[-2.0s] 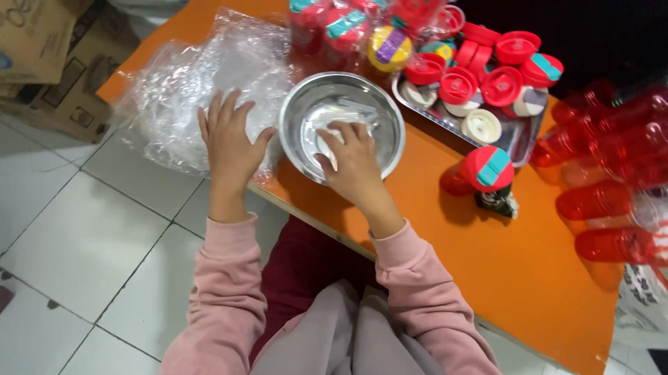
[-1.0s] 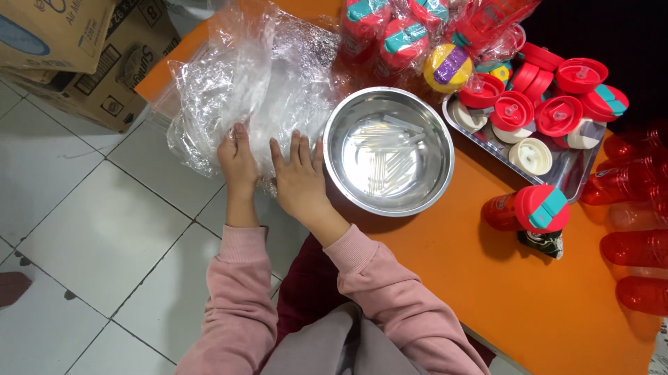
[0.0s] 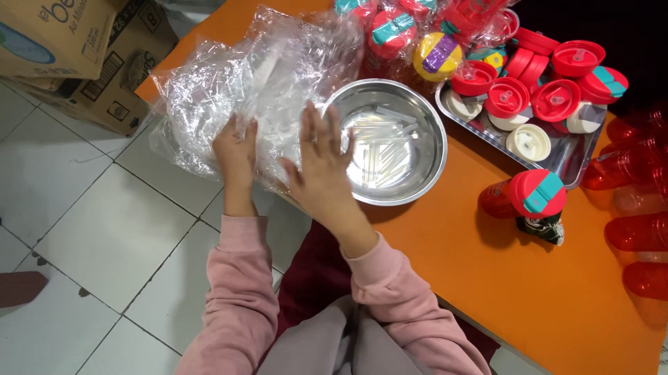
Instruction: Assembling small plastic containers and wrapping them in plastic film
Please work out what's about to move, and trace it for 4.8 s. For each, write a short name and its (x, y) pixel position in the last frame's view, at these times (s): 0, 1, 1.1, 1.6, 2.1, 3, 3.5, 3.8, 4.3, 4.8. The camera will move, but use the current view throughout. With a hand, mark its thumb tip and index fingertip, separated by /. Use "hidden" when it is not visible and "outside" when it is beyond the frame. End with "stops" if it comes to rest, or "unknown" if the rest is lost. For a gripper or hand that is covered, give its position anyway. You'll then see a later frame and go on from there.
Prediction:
single clear plastic bag: (311, 89) (400, 135) (382, 138) (295, 99) hidden hidden hidden hidden hidden (284, 102)
bunch of clear plastic bags: (224, 99) (227, 105) (231, 104) (220, 97) (241, 95) (244, 93) (232, 91) (227, 90) (232, 89) (216, 88)
left hand: (256, 123)/(239, 118) (261, 125)/(265, 126) (251, 122)/(254, 126) (225, 124)/(238, 120) (275, 156)/(253, 111) (230, 135)/(230, 127) (225, 125)/(226, 115) (226, 128)/(224, 117) (228, 137)/(224, 124) (221, 134)/(218, 121)
right hand: (281, 158)/(307, 111) (396, 192)/(416, 163) (376, 191)/(394, 159) (285, 168)/(299, 128) (269, 166)/(271, 116) (266, 166)/(284, 139) (264, 150)/(280, 120) (267, 160)/(270, 136) (275, 155)/(279, 150) (279, 132)/(287, 118)

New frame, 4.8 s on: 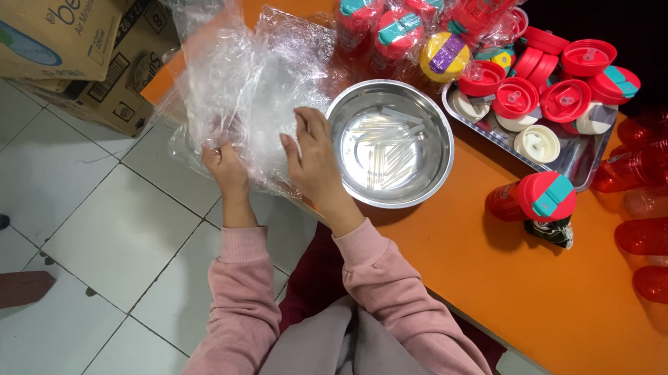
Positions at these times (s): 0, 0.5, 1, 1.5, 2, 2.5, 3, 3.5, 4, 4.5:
single clear plastic bag: (290, 104) (360, 114) (427, 171) (497, 213) (586, 167) (550, 138) (544, 142) (530, 142) (525, 141) (524, 138)
bunch of clear plastic bags: (221, 89) (250, 104) stops
left hand: (227, 136)/(224, 123) (249, 135)/(243, 115) (319, 165)/(281, 119) (516, 275)/(524, 209) (544, 178)/(555, 168) (526, 162)/(530, 151) (521, 168)/(520, 155) (520, 169)/(511, 152) (522, 166)/(513, 147) (516, 163)/(509, 147)
right hand: (285, 135)/(293, 120) (409, 140)/(404, 115) (565, 233)/(517, 184) (611, 307)/(579, 247) outside (526, 227)/(586, 178) (522, 227)/(578, 186) (521, 231)/(577, 185) (556, 232)/(614, 191) (534, 229)/(590, 183)

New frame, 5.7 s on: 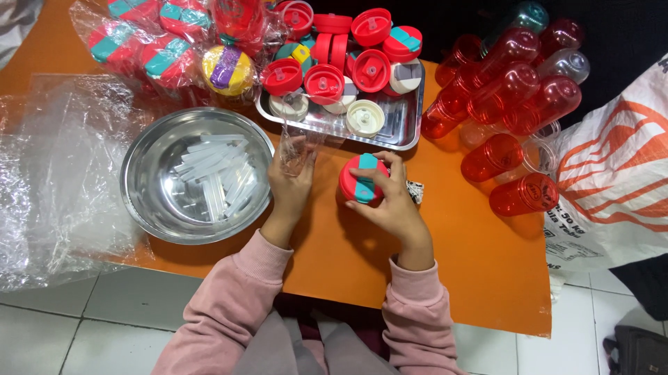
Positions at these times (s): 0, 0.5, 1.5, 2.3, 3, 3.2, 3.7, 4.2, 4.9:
red bottle with red and teal lid: (362, 180) (370, 175) (410, 160) (418, 158) (388, 168) (379, 168) (362, 170) (357, 173) (359, 182)
single clear plastic bag: (310, 125) (309, 126) (322, 165) (323, 163) (323, 160) (327, 167) (341, 171) (342, 173) (343, 179)
left hand: (316, 150)/(305, 139) (317, 152)/(308, 141) (337, 167)/(343, 158) (335, 164)/(336, 152) (334, 161)/(331, 148) (345, 169)/(339, 147) (356, 181)/(362, 166) (353, 186)/(356, 153) (368, 197)/(370, 164)
right hand: (347, 208)/(353, 171) (365, 195)/(385, 152) (433, 193)/(462, 152) (420, 200)/(474, 164) (383, 199)/(434, 158) (376, 197)/(421, 154) (354, 196)/(394, 150) (344, 197)/(381, 145) (347, 210)/(372, 161)

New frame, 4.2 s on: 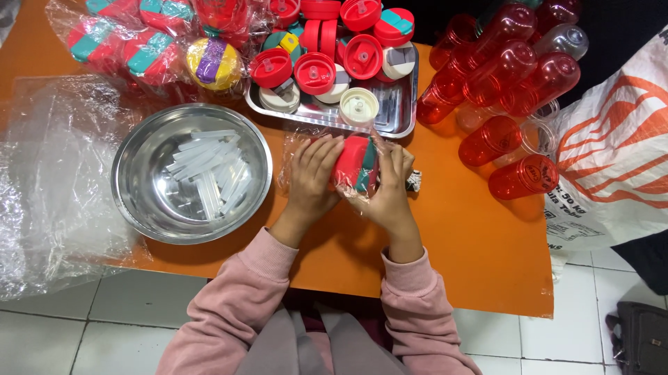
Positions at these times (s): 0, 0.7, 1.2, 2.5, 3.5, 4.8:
red bottle with red and teal lid: (347, 164) (350, 173) (349, 178) (355, 149) (350, 175) (343, 160)
single clear plastic bag: (332, 165) (334, 171) (336, 175) (355, 152) (353, 174) (346, 152)
left hand: (345, 177)/(345, 143) (361, 188)/(361, 154) (349, 198)/(374, 165) (358, 188)/(363, 157) (328, 164)/(326, 131) (316, 146)/(319, 143)
right hand: (335, 189)/(370, 134) (340, 202)/(364, 151) (355, 209)/(369, 156) (349, 183)/(382, 136) (333, 205)/(350, 146) (378, 152)/(381, 139)

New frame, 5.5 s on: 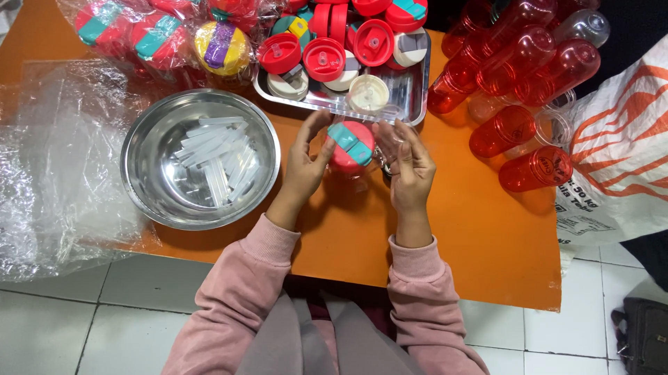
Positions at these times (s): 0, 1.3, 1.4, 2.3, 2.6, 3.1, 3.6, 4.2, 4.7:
dark green patterned cloth: (384, 165) (384, 165) (384, 165) (417, 159) (419, 160) (435, 165) stops
left hand: (333, 140)/(321, 109) (334, 137)/(334, 120) (329, 135)/(333, 124) (320, 133)/(311, 116) (330, 140)/(327, 120) (328, 139)/(330, 119) (332, 140)/(314, 142) (313, 131)/(307, 130) (313, 131)/(315, 132)
right hand: (404, 144)/(398, 122) (348, 182)/(378, 129) (352, 180)/(373, 135) (347, 178)/(371, 138) (347, 171)/(358, 155) (373, 160)/(395, 122) (400, 139)/(399, 137) (390, 142)/(386, 136) (385, 148)/(381, 143)

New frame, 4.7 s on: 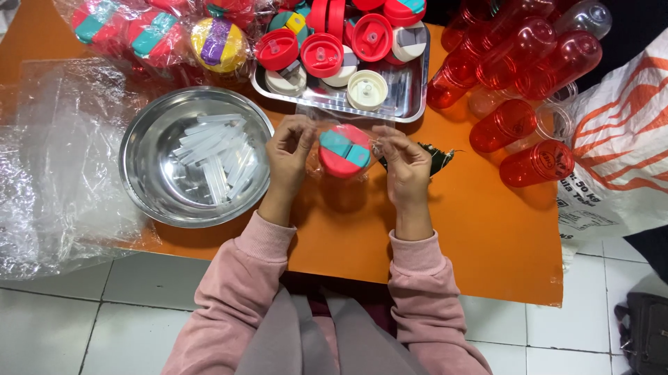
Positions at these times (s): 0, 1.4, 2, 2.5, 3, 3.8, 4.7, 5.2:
red bottle with red and teal lid: (344, 152) (346, 159) (349, 161) (348, 159) (351, 157) (350, 155) (353, 138) (347, 146)
left hand: (311, 127)/(313, 128) (301, 122)/(307, 124) (299, 120)/(308, 130) (303, 119)/(305, 135) (302, 128)/(303, 140) (314, 117)/(317, 140) (344, 144)/(319, 112) (335, 133)/(310, 113)
right hand: (384, 143)/(380, 138) (388, 138)/(391, 150) (407, 133)/(395, 150) (396, 130)/(389, 147) (390, 139)/(388, 155) (385, 140)/(385, 160) (364, 148)/(385, 128) (362, 144)/(394, 134)

